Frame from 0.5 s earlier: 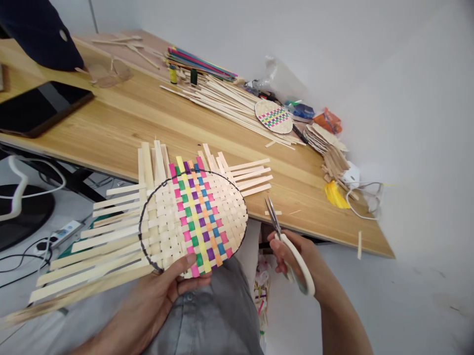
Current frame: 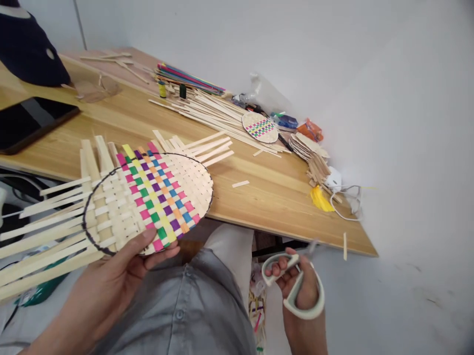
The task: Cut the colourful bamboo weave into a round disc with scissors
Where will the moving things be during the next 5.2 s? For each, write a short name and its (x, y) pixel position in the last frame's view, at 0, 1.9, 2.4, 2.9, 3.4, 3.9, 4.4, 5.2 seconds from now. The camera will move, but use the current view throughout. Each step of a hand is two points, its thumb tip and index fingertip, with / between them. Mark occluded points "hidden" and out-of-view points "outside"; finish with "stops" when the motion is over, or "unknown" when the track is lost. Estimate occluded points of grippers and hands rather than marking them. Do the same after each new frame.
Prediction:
colourful bamboo weave with protruding strips: (148, 202) (154, 187) (149, 180) (145, 175) (158, 163) stops
white-handled scissors: (298, 268) (354, 272) (327, 211) (343, 247) (285, 235) hidden hidden hidden
short bamboo offcut: (241, 183) (335, 283) hidden hidden hidden hidden hidden hidden
left hand: (156, 229)/(149, 209) (168, 208)/(158, 192) (160, 199)/(153, 183) (149, 194)/(148, 188) (178, 208)/(183, 218) unknown
right hand: (296, 250)/(286, 251) (345, 272)/(346, 259) (310, 212)/(312, 213) (328, 250)/(330, 244) (274, 238)/(275, 227) unknown

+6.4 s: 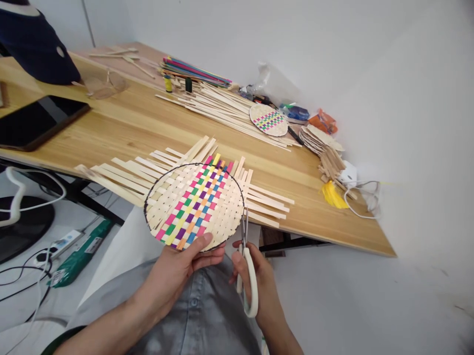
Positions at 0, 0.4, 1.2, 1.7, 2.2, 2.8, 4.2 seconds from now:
colourful bamboo weave with protruding strips: (194, 206) (191, 208) (195, 214) (195, 214) (195, 215) (193, 216) (193, 220)
left hand: (213, 234)/(212, 230) (214, 236)/(212, 232) (215, 245)/(213, 239) (215, 246)/(213, 240) (216, 247)/(212, 244) (213, 248)/(210, 241) (211, 253)/(208, 246)
right hand: (233, 250)/(231, 249) (233, 245)/(226, 250) (237, 240)/(232, 254) (236, 242)/(229, 248) (238, 240)/(235, 265) stops

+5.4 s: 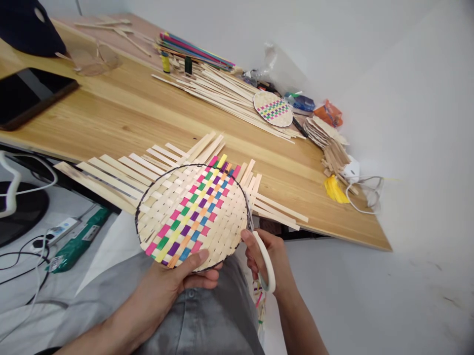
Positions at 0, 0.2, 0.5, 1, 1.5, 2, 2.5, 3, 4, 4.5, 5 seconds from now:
colourful bamboo weave with protruding strips: (192, 216) (192, 216) (193, 219) (191, 219) (190, 220) (184, 214) (167, 185) (163, 180) stops
white-handled scissors: (255, 235) (254, 235) (256, 231) (254, 229) (253, 230) (264, 243) (262, 250) (281, 243) (271, 266) (279, 270) (271, 269)
left hand: (212, 250)/(207, 247) (212, 251)/(208, 248) (212, 253)/(208, 251) (212, 252)/(208, 251) (209, 252)/(206, 250) (203, 244)/(201, 242) (185, 214)/(189, 208) (186, 207)/(191, 205) (221, 227)/(220, 224) (216, 237)/(214, 234) (213, 223)/(213, 219)
right hand: (241, 229)/(248, 251) (241, 231)/(247, 251) (242, 230)/(246, 251) (241, 225)/(247, 249) (238, 225)/(245, 246) (268, 238)/(248, 250) (256, 247)/(246, 254) (274, 241)/(268, 227) (260, 271)/(251, 257) (270, 276)/(258, 262) (262, 274)/(251, 259)

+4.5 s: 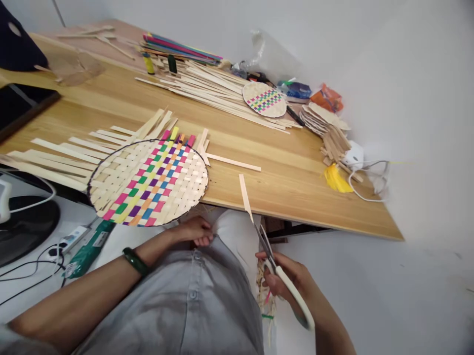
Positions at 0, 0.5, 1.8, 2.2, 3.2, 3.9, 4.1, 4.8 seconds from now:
colourful bamboo weave with protruding strips: (148, 182) (148, 182) (148, 182) (148, 182) (148, 182) (118, 153) (120, 158) (222, 206)
white-handled scissors: (276, 268) (267, 268) (257, 268) (269, 269) hidden (258, 238) (255, 240) (270, 246)
left hand: (215, 237)/(213, 234) (211, 223)/(211, 219) unknown
right hand: (265, 276)/(254, 261) (257, 274)/(248, 258) (246, 276)/(240, 262) (256, 272)/(248, 254) unknown

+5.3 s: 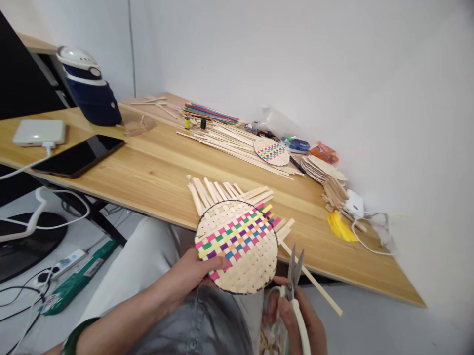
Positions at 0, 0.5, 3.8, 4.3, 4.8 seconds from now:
colourful bamboo weave with protruding strips: (237, 246) (261, 226) (261, 226) (261, 226) (247, 220)
white-handled scissors: (292, 298) (304, 277) hidden hidden (272, 261)
left hand: (236, 259)/(231, 254) (188, 186)/(192, 190) (197, 180)/(214, 177) (186, 194)/(200, 185) (235, 238)/(241, 257)
right hand: (282, 293)/(273, 283) (294, 267)/(291, 261) unknown

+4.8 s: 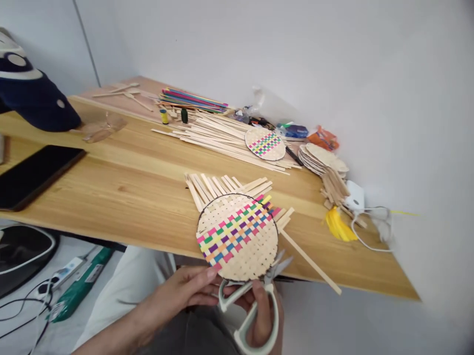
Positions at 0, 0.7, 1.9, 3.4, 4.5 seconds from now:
colourful bamboo weave with protruding strips: (237, 238) (219, 237) (221, 237) (220, 236) (217, 234)
white-handled scissors: (265, 283) (275, 323) (273, 327) (280, 313) (276, 303)
left hand: (221, 268)/(231, 281) (217, 267)/(220, 272) (253, 295)/(247, 288) (234, 272)/(232, 267) (227, 264)/(226, 259)
right hand: (248, 291)/(250, 278) (262, 319)/(258, 305) (261, 326)/(258, 308) (266, 308)/(266, 291) (264, 301)/(261, 286)

